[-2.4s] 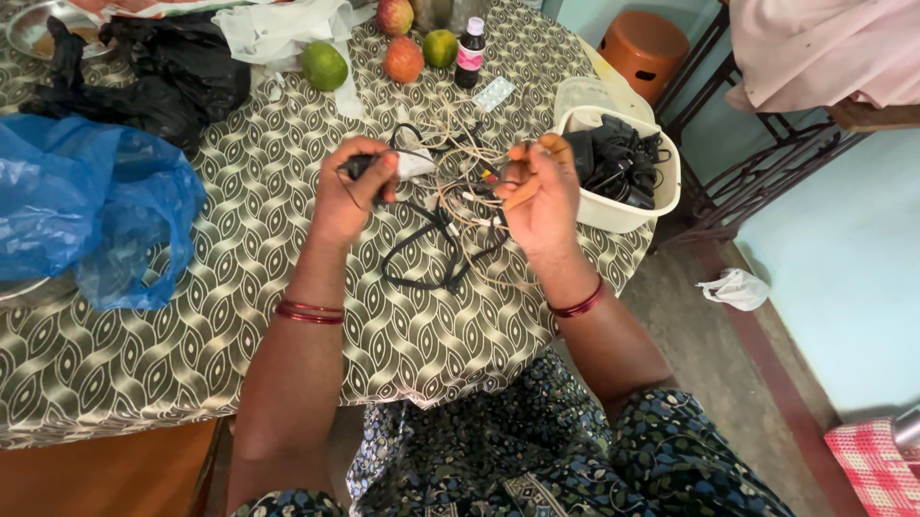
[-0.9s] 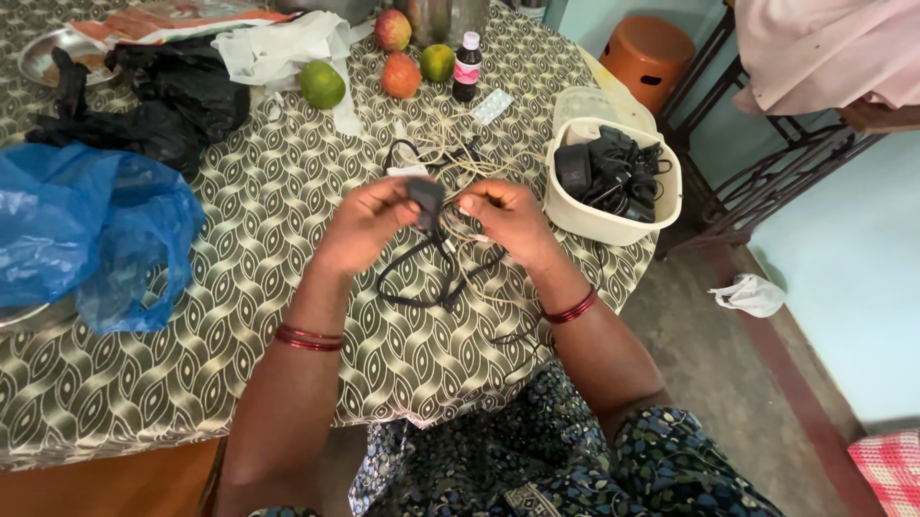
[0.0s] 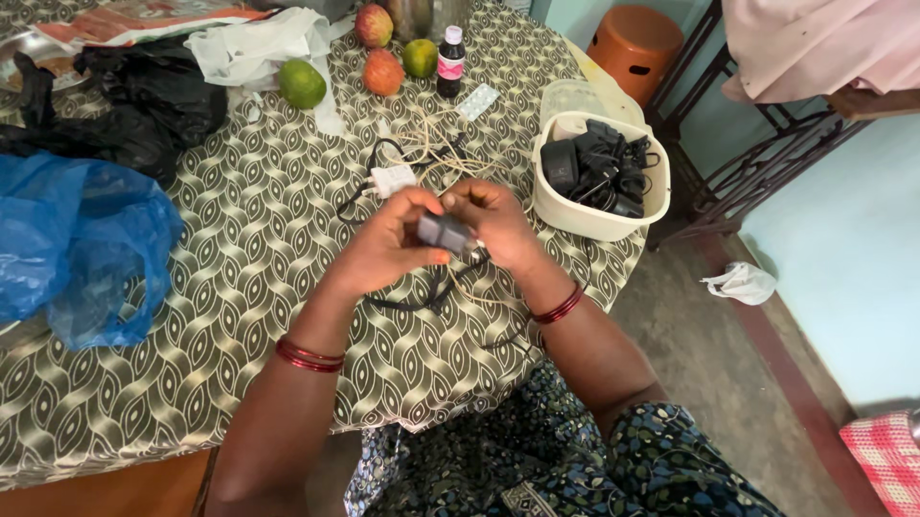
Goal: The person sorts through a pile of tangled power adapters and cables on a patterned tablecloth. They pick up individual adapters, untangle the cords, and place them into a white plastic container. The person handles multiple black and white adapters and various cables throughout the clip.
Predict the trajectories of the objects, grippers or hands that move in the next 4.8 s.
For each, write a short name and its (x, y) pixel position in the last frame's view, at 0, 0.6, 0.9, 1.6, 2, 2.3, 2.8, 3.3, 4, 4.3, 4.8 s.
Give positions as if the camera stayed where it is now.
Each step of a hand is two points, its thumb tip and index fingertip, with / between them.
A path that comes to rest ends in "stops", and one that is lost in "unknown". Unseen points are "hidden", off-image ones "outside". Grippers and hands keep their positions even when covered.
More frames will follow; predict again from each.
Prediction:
black power adapter with thin cord: (444, 233) (419, 203) (364, 162) (412, 214) (402, 183) (429, 226) (403, 183) (440, 233) (438, 216) (409, 185) (440, 221)
left hand: (449, 256)/(444, 211) (416, 215)/(405, 185) (379, 179)/(344, 161) (393, 213)/(397, 186) (396, 197)/(384, 179) (419, 233)/(419, 215) (395, 203)/(385, 191) (426, 238)/(415, 204) (431, 227)/(427, 198) (400, 194)/(368, 167) (432, 234)/(437, 210)
right hand: (453, 203)/(447, 205) (425, 231)/(419, 230) (412, 275)/(385, 241) (454, 192)/(448, 189) (408, 258)/(395, 230) (445, 208)/(438, 199) (408, 266)/(400, 254) (454, 203)/(448, 188) (457, 204)/(457, 197) (418, 241)/(408, 232) (484, 222)/(469, 209)

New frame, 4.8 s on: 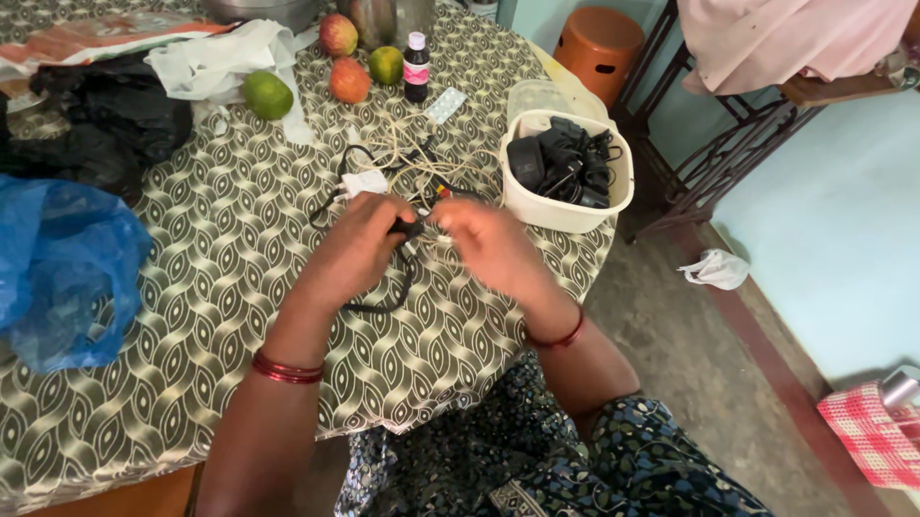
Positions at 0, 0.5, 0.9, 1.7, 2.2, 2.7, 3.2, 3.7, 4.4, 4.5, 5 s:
black power adapter with thin cord: (407, 227) (368, 195) (402, 243) (403, 241) (346, 191) (389, 232) (373, 224) (366, 228) (359, 218) (364, 223) (365, 227)
left hand: (400, 240)/(403, 216) (368, 205)/(330, 178) (390, 251)/(369, 204) (390, 251)/(371, 201) (345, 201)/(310, 168) (371, 231)/(373, 200) (367, 233)/(367, 203) (339, 191)/(377, 206) (331, 185)/(365, 204) (340, 188)/(370, 208) (349, 188)/(361, 208)
right hand: (450, 225)/(435, 214) (389, 280)/(382, 264) (422, 205)/(415, 199) (407, 212)/(400, 204) (384, 265)/(374, 241) (397, 210)/(388, 207) (414, 208)/(385, 201) (417, 203)/(401, 203) (379, 233)/(376, 214) stops

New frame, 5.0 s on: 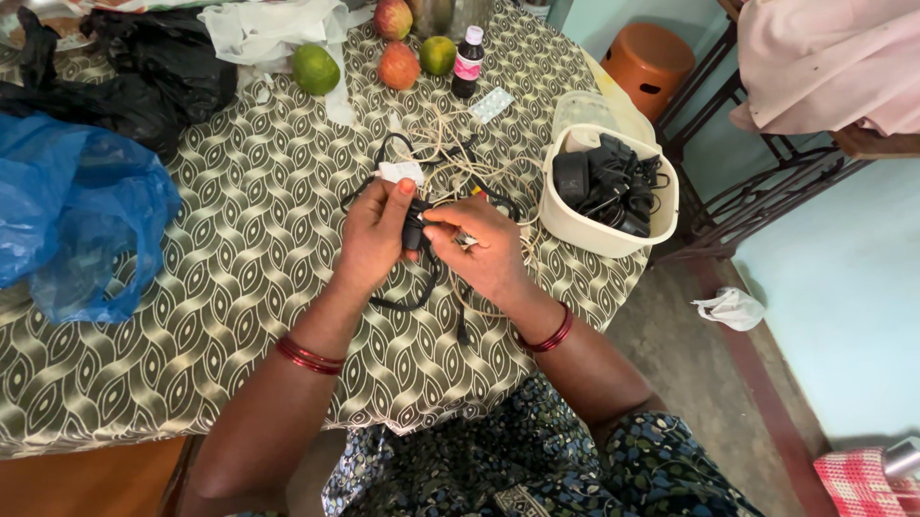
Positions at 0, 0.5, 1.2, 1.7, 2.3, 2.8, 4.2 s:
black power adapter with thin cord: (414, 225) (419, 227) (434, 220) (438, 226) (446, 224) (421, 217) (661, 209)
left hand: (404, 184)/(411, 205) (411, 187)/(402, 198) (440, 218)/(424, 211) (454, 236)/(442, 210) (437, 215)/(428, 206) (404, 206)/(390, 181) (419, 211)/(411, 196)
right hand: (431, 234)/(432, 213) (438, 234)/(436, 216) (447, 231)/(446, 207) (463, 225)/(473, 214) (459, 216)/(461, 210) (415, 251)/(435, 209) (651, 220)/(661, 191)

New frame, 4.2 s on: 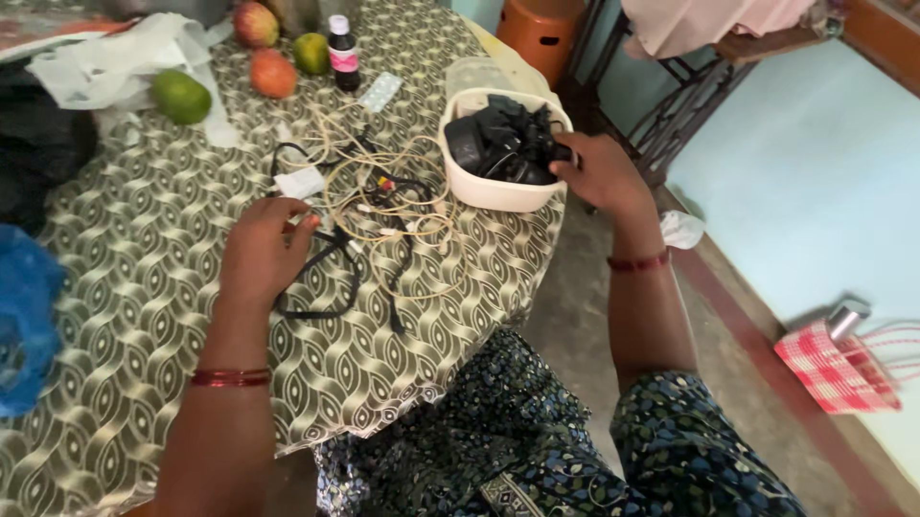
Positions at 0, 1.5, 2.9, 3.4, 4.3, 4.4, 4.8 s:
black power adapter with thin cord: hidden hidden (527, 113) (280, 233) (213, 220) stops
tangled cream cable: (381, 194) (379, 208) (343, 226) stops
left hand: (315, 220)/(303, 207) (308, 230)/(300, 211) (296, 203)/(284, 175) (246, 206)/(276, 191) (156, 198)/(205, 191) (163, 195)/(209, 190) (171, 194)/(218, 195)
right hand: (553, 168)/(555, 138) (424, 196)/(411, 188) (536, 128)/(545, 99) (288, 258)/(267, 207) (330, 227)/(321, 208) (334, 214)/(323, 195) (340, 197)/(337, 178)

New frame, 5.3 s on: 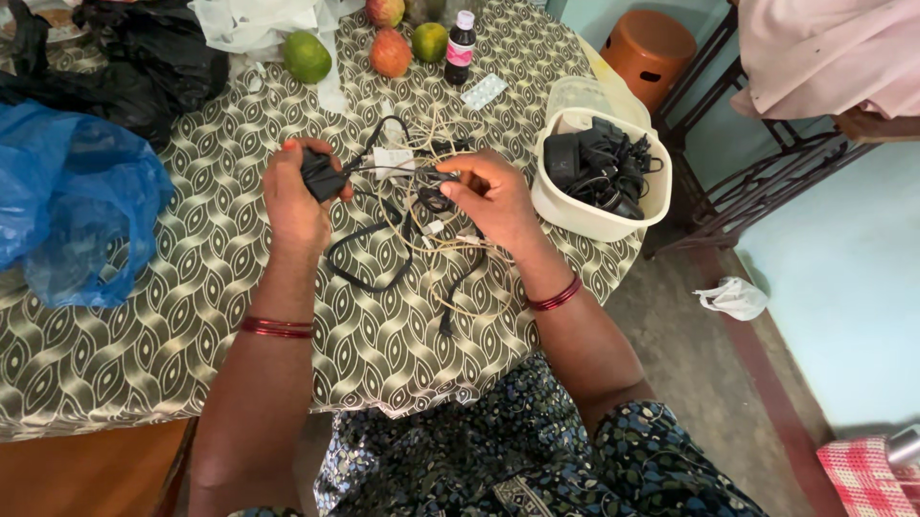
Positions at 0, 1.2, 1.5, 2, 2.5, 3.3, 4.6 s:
black power adapter with thin cord: (322, 175) (336, 187) (366, 210) (380, 205) (402, 215) (339, 178) (352, 196)
left hand: (287, 146)/(322, 149) (325, 160)/(343, 150) (361, 177)/(359, 175) (403, 216)/(385, 181) (423, 228)/(391, 164) (329, 166)/(331, 156) (343, 172)/(348, 164)
right hand: (445, 190)/(444, 171) (522, 142)/(518, 131) (452, 217)/(413, 171) (430, 210)/(432, 145) (424, 211)/(397, 185) (417, 241)/(409, 237) (481, 166)/(481, 159)

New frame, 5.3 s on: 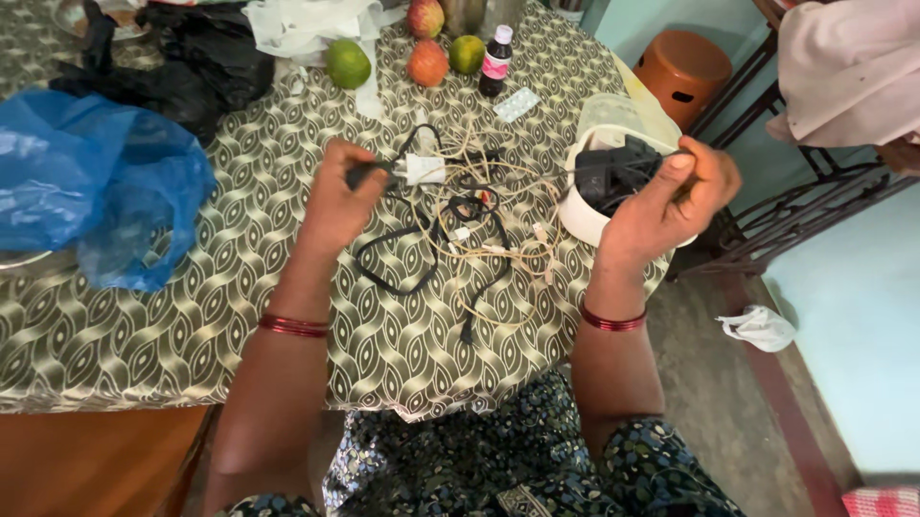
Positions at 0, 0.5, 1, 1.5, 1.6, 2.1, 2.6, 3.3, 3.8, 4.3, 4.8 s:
black power adapter with thin cord: (367, 175) (414, 239) (227, 109) (338, 148) (349, 154) (346, 151) (404, 190) (408, 194) (367, 148) (407, 179) (357, 148)
left hand: (380, 174)/(370, 157) (413, 259)/(433, 224) (218, 133)/(222, 114) (340, 148)/(332, 134) (351, 155)/(346, 142) (357, 155)/(334, 144) (400, 198)/(407, 172) (385, 178)/(410, 194) (379, 162)/(358, 136) (394, 181)/(403, 160) (363, 161)/(340, 133)
right hand: (683, 154)/(682, 142) (575, 6)/outside (482, 128)/(480, 130) (477, 130)/(456, 84) (443, 148)/(423, 107) (388, 216)/(384, 197) (424, 168)/(415, 155) (424, 161)/(419, 148) (407, 202)/(404, 192) (423, 168)/(412, 155) (405, 201)/(400, 186)

